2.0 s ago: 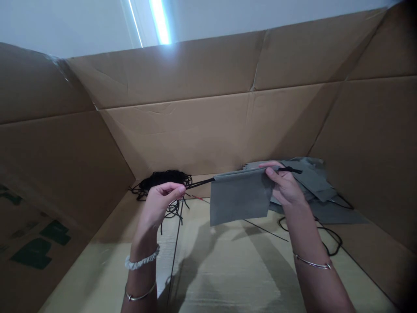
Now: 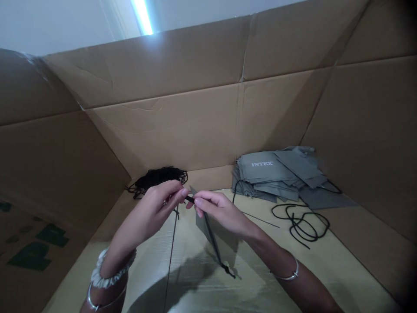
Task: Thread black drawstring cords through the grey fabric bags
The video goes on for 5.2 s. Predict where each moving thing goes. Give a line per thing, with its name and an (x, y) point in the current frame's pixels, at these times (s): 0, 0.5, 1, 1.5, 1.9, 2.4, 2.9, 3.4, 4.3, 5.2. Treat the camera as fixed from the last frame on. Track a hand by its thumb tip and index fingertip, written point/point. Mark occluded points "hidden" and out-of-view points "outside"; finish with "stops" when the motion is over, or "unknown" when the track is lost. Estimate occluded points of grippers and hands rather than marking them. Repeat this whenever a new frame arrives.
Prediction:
grey INTEX fabric bag: (214, 233) (204, 246) (217, 250) (201, 257) (209, 235) (199, 234) (204, 251) (206, 249) (197, 260) (218, 225)
black drawstring cord: (190, 199) (188, 196) (190, 196) (187, 194) (197, 189) (188, 187) (189, 187) (191, 184) (204, 189) (207, 185)
left hand: (188, 191)/(181, 206) (179, 187)/(182, 191) (172, 195)/(186, 186) (171, 186)/(179, 179) (191, 197)/(193, 196) (191, 197)/(189, 205) (188, 195)/(190, 198) (190, 188)/(190, 195) (200, 194)/(198, 202) (206, 193)/(206, 196)
right hand: (194, 199)/(202, 216) (193, 199)/(192, 211) (195, 200)/(192, 213) (193, 206)/(188, 216) (198, 195)/(189, 190) (196, 200)/(183, 185) (192, 218)/(182, 184) (196, 211)/(188, 185) (204, 193)/(206, 196) (204, 185)/(208, 186)

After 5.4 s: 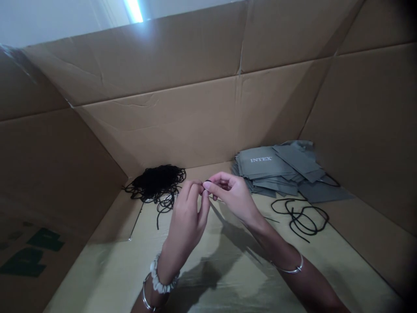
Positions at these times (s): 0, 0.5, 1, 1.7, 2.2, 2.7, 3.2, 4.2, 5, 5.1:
grey INTEX fabric bag: (218, 223) (208, 242) (213, 255) (213, 250) (209, 262) (208, 268) (201, 283) (201, 276) (222, 292) (227, 291)
black drawstring cord: (206, 183) (204, 187) (200, 191) (199, 199) (199, 201) (198, 208) (198, 222) (192, 216) (204, 235) (204, 236)
left hand: (206, 194)/(209, 196) (204, 195)/(203, 201) (201, 195)/(198, 197) (199, 200)/(197, 199) (199, 202)/(197, 203) (193, 211)/(193, 210) (195, 223)/(196, 223) (192, 215)/(191, 214) (200, 233)/(201, 234) (201, 231)/(203, 232)
right hand: (203, 184)/(207, 185) (206, 187)/(204, 188) (203, 192)/(202, 193) (202, 197)/(201, 198) (204, 201)/(204, 206) (205, 213)/(201, 215) (202, 221)/(204, 219) (205, 224)/(191, 216) (210, 240)/(205, 235) (213, 238)/(207, 236)

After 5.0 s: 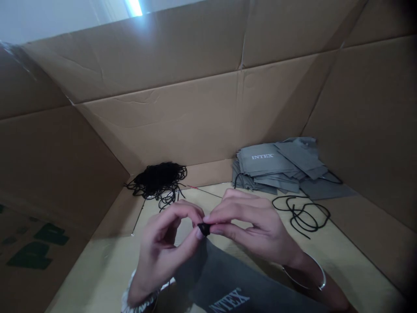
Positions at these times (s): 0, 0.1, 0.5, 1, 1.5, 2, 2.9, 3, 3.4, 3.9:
grey INTEX fabric bag: (222, 283) (227, 283) (230, 282) (228, 274) (231, 272) (219, 270) (220, 258) (221, 260) (219, 262) (221, 268)
black drawstring cord: (204, 229) (204, 230) (206, 226) (205, 217) (204, 211) (204, 210) (204, 204) (204, 204) (202, 207) (204, 210)
left hand: (201, 227)/(202, 228) (202, 225)/(203, 226) (203, 223)/(203, 223) (205, 213)/(203, 215) (203, 208)/(203, 212) (205, 205)/(202, 208) (208, 210)/(204, 203) (208, 210)/(204, 204) (207, 211)/(204, 207) (207, 212)/(207, 211)
right hand: (210, 234)/(205, 229) (213, 232)/(207, 230) (210, 224)/(210, 224) (210, 219)/(208, 217) (206, 212)/(207, 210) (204, 214)/(204, 213) (208, 197)/(211, 207) (207, 196)/(210, 206) (207, 198)/(209, 206) (208, 203)/(219, 220)

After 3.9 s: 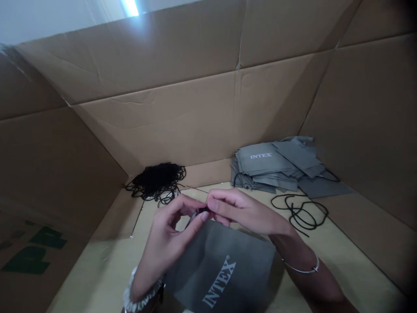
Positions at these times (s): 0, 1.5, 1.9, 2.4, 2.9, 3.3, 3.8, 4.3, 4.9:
grey INTEX fabric bag: (220, 270) (208, 252) (212, 265) (205, 275) (185, 280) (191, 280) (191, 280) (190, 281) (183, 280)
black drawstring cord: (203, 210) (203, 202) (212, 210) (201, 210) (207, 213) (208, 212) (206, 211) (208, 215) (203, 220)
left hand: (206, 213)/(206, 212) (202, 204)/(200, 216) (206, 216)/(202, 230) (201, 209)/(202, 223) (203, 211)/(197, 231) (205, 211)/(206, 230) (204, 211)/(200, 229) (204, 215)/(203, 233) (200, 219)/(196, 238)
right hand: (207, 204)/(218, 220) (206, 202)/(210, 209) (216, 203)/(220, 206) (206, 210)/(210, 216) (208, 208)/(211, 215) (207, 202)/(211, 229) (206, 218)/(213, 221) (211, 207)/(210, 232) (208, 218)/(220, 231)

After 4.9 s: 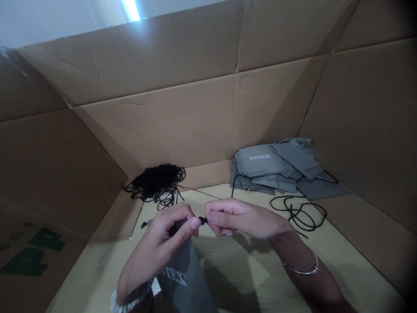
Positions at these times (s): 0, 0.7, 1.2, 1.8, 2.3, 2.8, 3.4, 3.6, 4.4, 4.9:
grey INTEX fabric bag: (182, 280) (201, 283) (219, 287) (200, 281) (240, 279) (230, 273) (227, 270) (222, 266) (225, 293) (216, 279)
black drawstring cord: (203, 221) (214, 273) (220, 256) (212, 232) (218, 231) (209, 222) (211, 223) (214, 234) (204, 254) (198, 246)
left hand: (200, 220)/(196, 239) (195, 283)/(185, 289) unknown
right hand: (207, 218)/(220, 232) (232, 263)/(247, 275) (239, 238)/(254, 257) (219, 224)/(234, 241) (218, 226)/(235, 234) (214, 213)/(218, 234) (214, 215)/(212, 222) (212, 233)/(217, 239) (202, 250)/(208, 251) (197, 241)/(202, 253)

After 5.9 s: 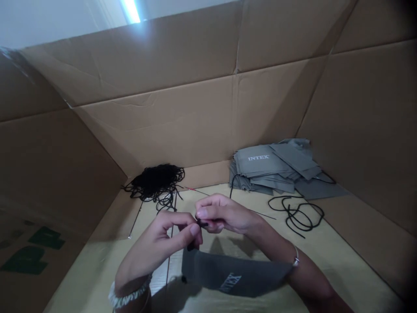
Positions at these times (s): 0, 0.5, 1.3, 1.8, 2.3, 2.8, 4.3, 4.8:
grey INTEX fabric bag: (231, 274) (227, 271) (235, 255) (221, 262) (219, 254) (217, 256) (202, 284) (205, 282)
black drawstring cord: (200, 223) (206, 227) (199, 204) (200, 206) (199, 204) (202, 211) (203, 216) (201, 220)
left hand: (200, 226)/(199, 249) (203, 230)/(203, 256) (201, 211)/(209, 221) (204, 211)/(204, 231) (202, 209)/(205, 228) (207, 215)/(205, 235) (202, 224)/(196, 250) (200, 227)/(196, 248)
right hand: (196, 215)/(206, 224) (204, 217)/(220, 222) (200, 204)/(200, 202) (200, 204)/(197, 202) (200, 205)/(199, 201) (199, 208)/(203, 212) (204, 215)/(210, 218) (200, 207)/(205, 232)

